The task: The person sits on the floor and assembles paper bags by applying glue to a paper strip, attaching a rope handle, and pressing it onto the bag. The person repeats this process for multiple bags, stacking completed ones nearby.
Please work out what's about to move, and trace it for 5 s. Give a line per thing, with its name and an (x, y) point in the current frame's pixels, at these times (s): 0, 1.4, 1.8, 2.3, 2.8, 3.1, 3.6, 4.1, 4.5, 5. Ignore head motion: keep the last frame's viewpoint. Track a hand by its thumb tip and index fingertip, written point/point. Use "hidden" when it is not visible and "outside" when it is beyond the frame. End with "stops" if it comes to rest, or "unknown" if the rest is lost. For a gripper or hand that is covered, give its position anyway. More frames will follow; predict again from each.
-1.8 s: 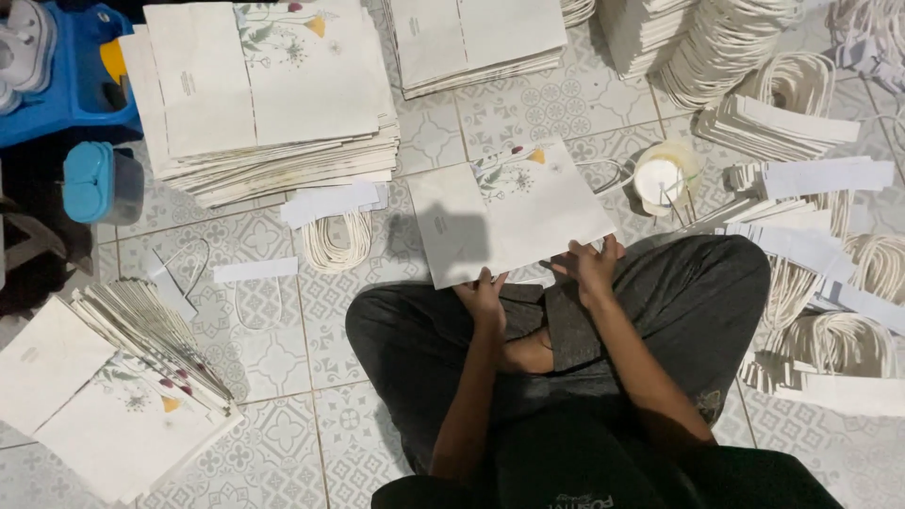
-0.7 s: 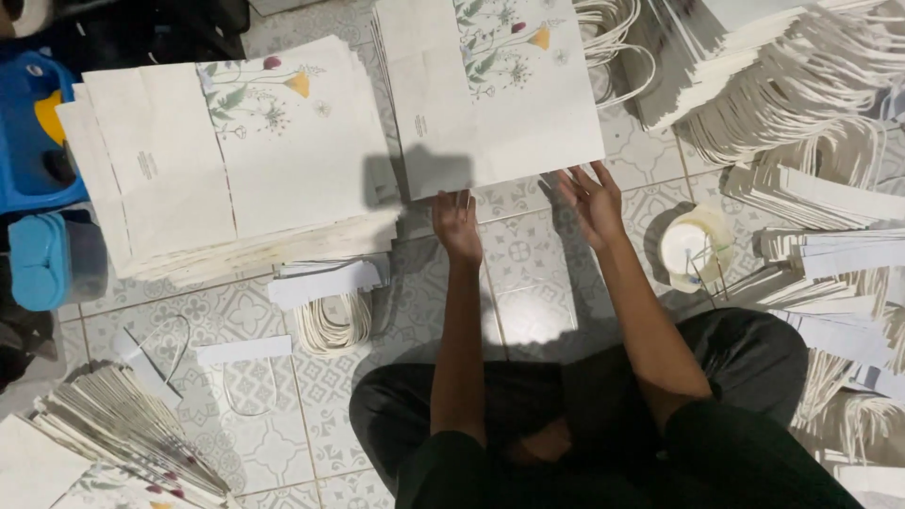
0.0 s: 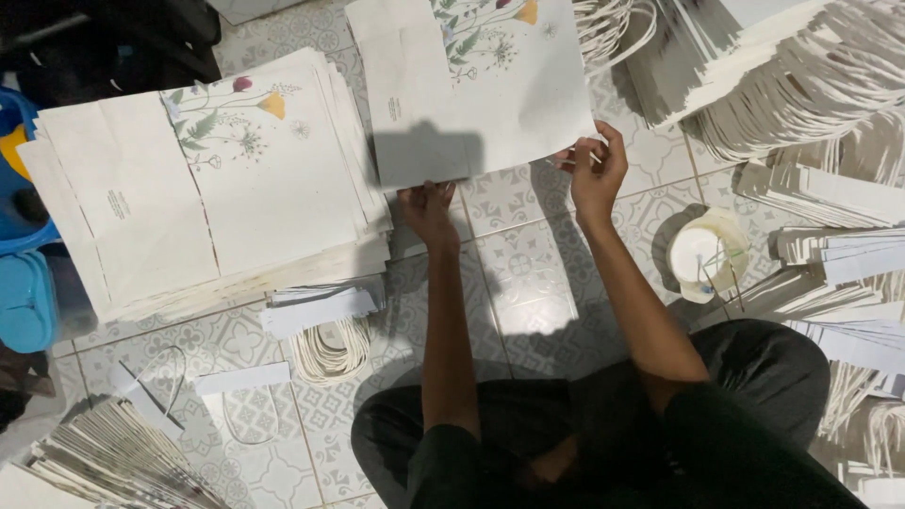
white floral paper bag with handles: (474, 73) (463, 61) (455, 61) (456, 59) (447, 105) stops
white floral paper bag: (201, 181) (201, 181) (201, 181) (201, 181) (201, 181) (201, 181) (188, 208) (257, 274) (464, 282) (499, 263)
left hand: (428, 181)/(420, 181) (434, 167)/(400, 149) (419, 165)/(395, 140) (433, 160)/(400, 139) (449, 220)/(410, 202) (437, 302)/(416, 281) (349, 325)/(354, 314) (346, 354)/(332, 331) (459, 353)/(424, 327) (483, 309)/(430, 291)
right hand: (584, 141)/(594, 120) (554, 127)/(553, 87) (551, 135)/(547, 90) (543, 131)/(544, 94) (529, 178)/(533, 156) (404, 262)/(404, 250) (321, 259)/(310, 244) (365, 365)/(367, 360) (567, 290)/(596, 274) (602, 295)/(610, 281)

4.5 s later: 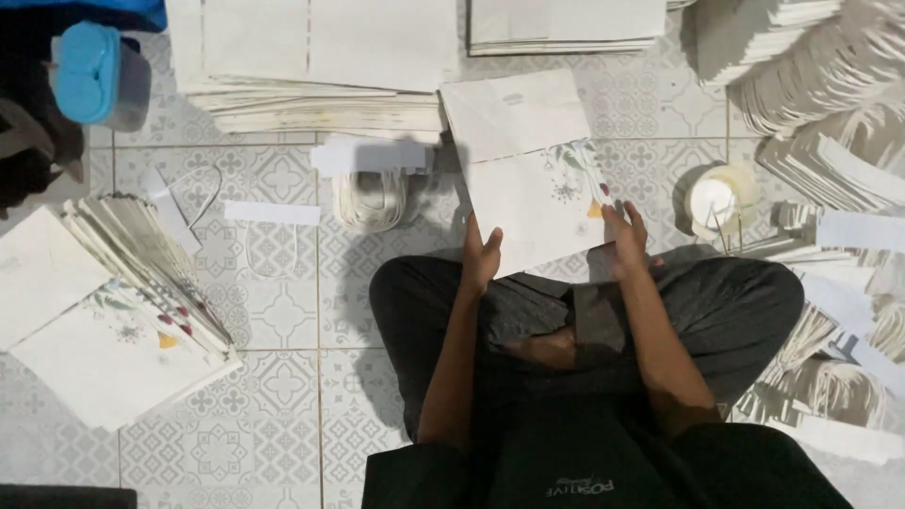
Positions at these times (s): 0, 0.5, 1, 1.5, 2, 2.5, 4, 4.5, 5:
white floral paper bag: (526, 170) (554, 168) (566, 147) (562, 143) (554, 137) stops
rope handle with white paper strip: hidden hidden hidden hidden hidden (369, 160) (336, 168) (334, 179) (350, 169)
left hand: (509, 225)/(477, 204) (532, 202)/(486, 180) (503, 201)/(493, 186) (513, 204)/(494, 186) (474, 225)/(456, 210) (398, 217)/(368, 208) (325, 223)/(325, 209) (321, 228)/(317, 213) (330, 225)/(326, 212)
right hand: (609, 202)/(631, 203) (630, 224)/(640, 214) (623, 218)/(635, 210) (623, 210)/(639, 198) (591, 212)/(599, 196) (435, 175)/(418, 148) (407, 166)/(391, 135) (410, 167)/(403, 137) (399, 162)/(392, 139)

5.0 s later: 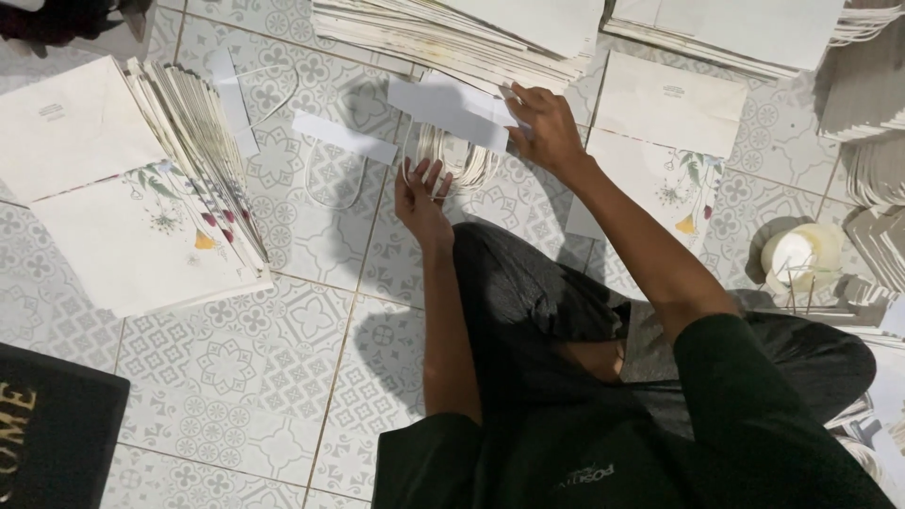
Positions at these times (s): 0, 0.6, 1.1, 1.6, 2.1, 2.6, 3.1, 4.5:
rope handle with white paper strip: (447, 119) (456, 120) (588, 158) (593, 166) (673, 213) (695, 260) (700, 263) (712, 257)
rope handle with white paper strip: hidden hidden (544, 135) (560, 159) (557, 171) stops
thin glue brush: hidden hidden hidden hidden (803, 283) (824, 304) (799, 297) (826, 307)
left hand: (412, 175)/(408, 158) (419, 181)/(416, 163) (525, 197)/(523, 180) (549, 198)/(548, 182) (617, 232)/(644, 233) (679, 247)/(691, 235) (681, 248)/(700, 261) (712, 249)/(721, 255)
right hand: (508, 129)/(510, 101) (514, 126)/(517, 91) (615, 190)/(637, 168) (590, 206)/(612, 185) (718, 225)/(713, 213) (815, 301)/(825, 297) (787, 320)/(789, 310) (819, 332)/(814, 328)

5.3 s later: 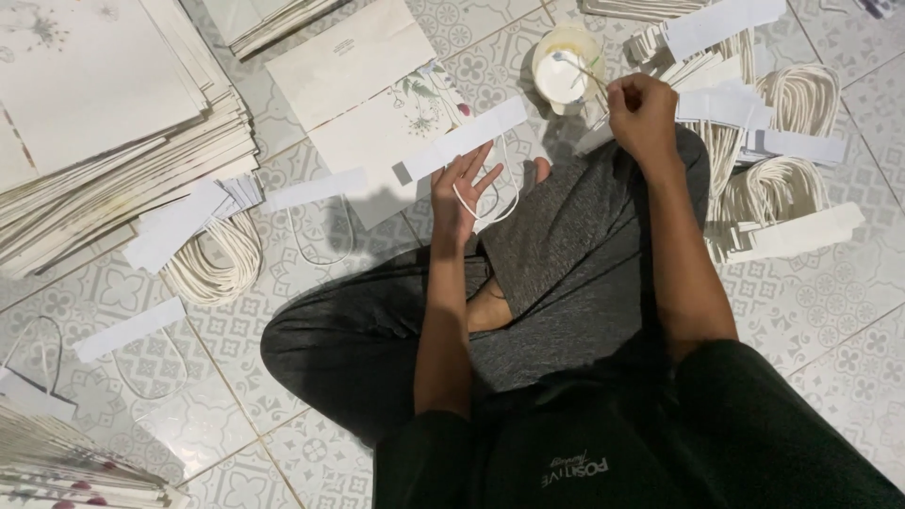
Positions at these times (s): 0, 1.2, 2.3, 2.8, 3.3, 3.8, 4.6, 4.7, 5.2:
rope handle with white paper strip: (464, 147) (450, 146) (444, 148) (440, 147) (444, 150) (457, 152) (450, 152) (448, 149) (442, 150)
thin glue brush: (585, 72) (489, 141) (507, 132) (504, 127) (476, 154) (450, 172) (463, 159) (482, 147) (578, 108)
left hand: (460, 161)/(468, 161) (452, 164)/(447, 148) (444, 163)/(448, 153) (440, 162)/(437, 146) (473, 174)/(462, 158) (463, 162)/(462, 145) (449, 164)/(461, 156) (445, 166)/(455, 161) (437, 163)/(445, 152)
right hand: (615, 91)/(613, 95) (526, 146)/(521, 149) (540, 144)/(531, 144) (538, 141)/(530, 141) (512, 161)/(502, 166) (487, 176)/(479, 178) (504, 164)/(497, 170) (521, 156)/(512, 159) (570, 133)/(562, 129)

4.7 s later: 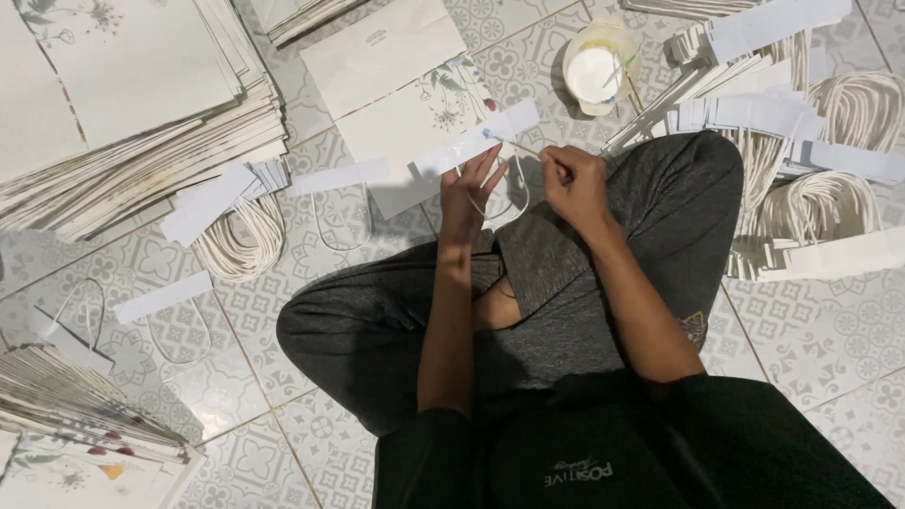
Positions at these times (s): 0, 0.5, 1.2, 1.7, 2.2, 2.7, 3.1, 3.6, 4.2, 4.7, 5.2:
white floral paper bag: (403, 99) (403, 99) (403, 99) (403, 99) (403, 99) (411, 81) stops
rope handle with white paper strip: (478, 144) (471, 145) (473, 140) (518, 124) (495, 167) (469, 195) (458, 184) (459, 155) stops
thin glue brush: (513, 144) (619, 108) (612, 95) stops
left hand: (473, 161)/(484, 157) (465, 158)/(475, 147) (462, 156)/(477, 153) (451, 209)/(421, 188) (422, 200)/(423, 171) (413, 149)/(412, 158) (407, 141)/(407, 141) (408, 141)/(409, 141) (424, 151)/(422, 159) (425, 156)/(424, 161) (427, 158)/(426, 156)
right hand: (549, 156)/(540, 159) (604, 135)/(596, 130) (520, 156)/(511, 184) (514, 187)/(509, 185) (491, 229)/(490, 228) (482, 250)/(482, 252) (469, 236)/(468, 240) (469, 194)/(468, 196) (488, 171)/(488, 164) (503, 165)/(504, 161) (501, 166)/(501, 162)

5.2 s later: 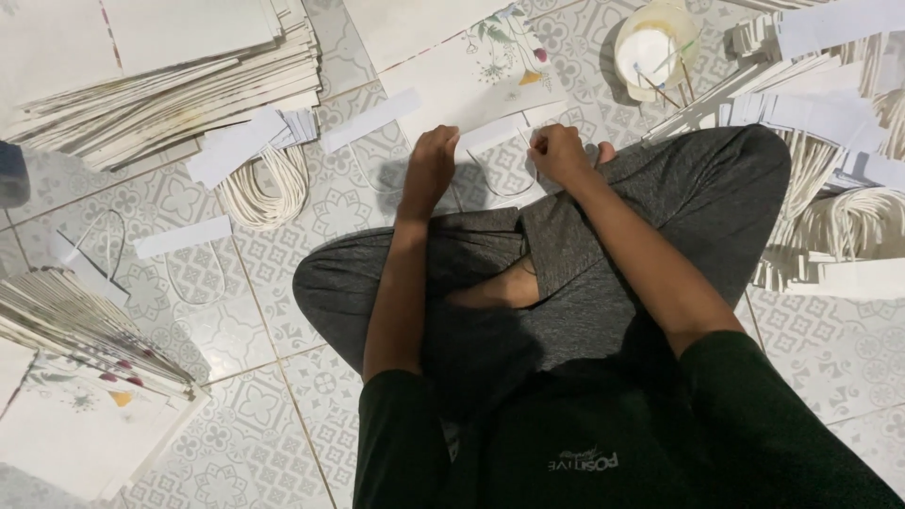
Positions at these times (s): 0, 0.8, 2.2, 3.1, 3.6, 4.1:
rope handle with white paper strip: (493, 137) (495, 139) hidden (508, 164) stops
rope handle with white paper strip: (372, 126) (372, 126) (372, 126) (372, 126) (373, 127) (374, 94)
left hand: (461, 136)/(459, 134) (463, 139)/(456, 142) (457, 167)/(463, 145) (455, 153)/(455, 147) (372, 149)/(373, 161) (382, 132)/(386, 129)
right hand: (533, 153)/(533, 150) (533, 151)/(534, 149) (468, 170)/(459, 152) (454, 147)/(453, 141) (408, 182)/(418, 187) (440, 136)/(438, 146)

